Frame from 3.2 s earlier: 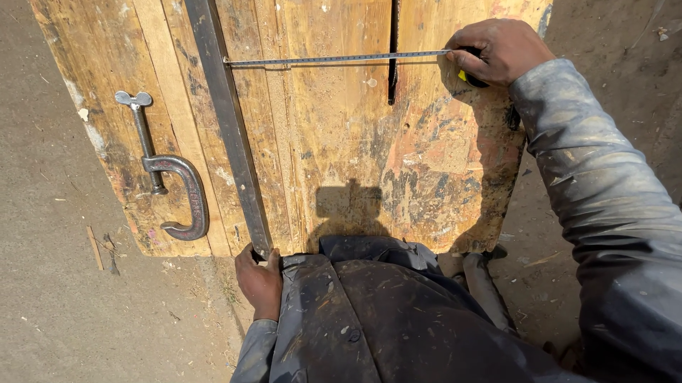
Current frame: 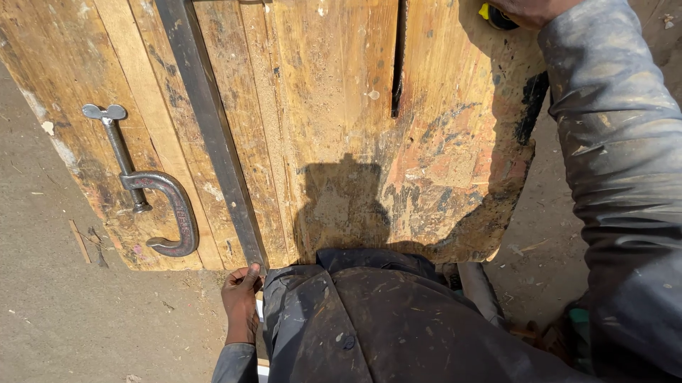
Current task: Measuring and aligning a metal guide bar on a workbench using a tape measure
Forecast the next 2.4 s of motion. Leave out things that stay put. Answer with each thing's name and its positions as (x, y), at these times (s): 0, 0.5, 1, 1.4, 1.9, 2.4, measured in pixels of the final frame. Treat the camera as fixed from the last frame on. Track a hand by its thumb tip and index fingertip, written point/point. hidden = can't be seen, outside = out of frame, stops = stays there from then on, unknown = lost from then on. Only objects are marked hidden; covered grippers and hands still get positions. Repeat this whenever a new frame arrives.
yellow and black tape measure: (499, 15) (497, 13) (495, 10) (491, 107) (427, 218) (428, 222)
long dark metal guide bar: (211, 119) (211, 120) (209, 122) (227, 139) (227, 143) (225, 165)
left hand: (257, 265)/(252, 270) (258, 265)/(252, 271) (255, 268)/(251, 272) (260, 265)/(256, 269) (256, 264)/(251, 271) (203, 239)/(176, 239)

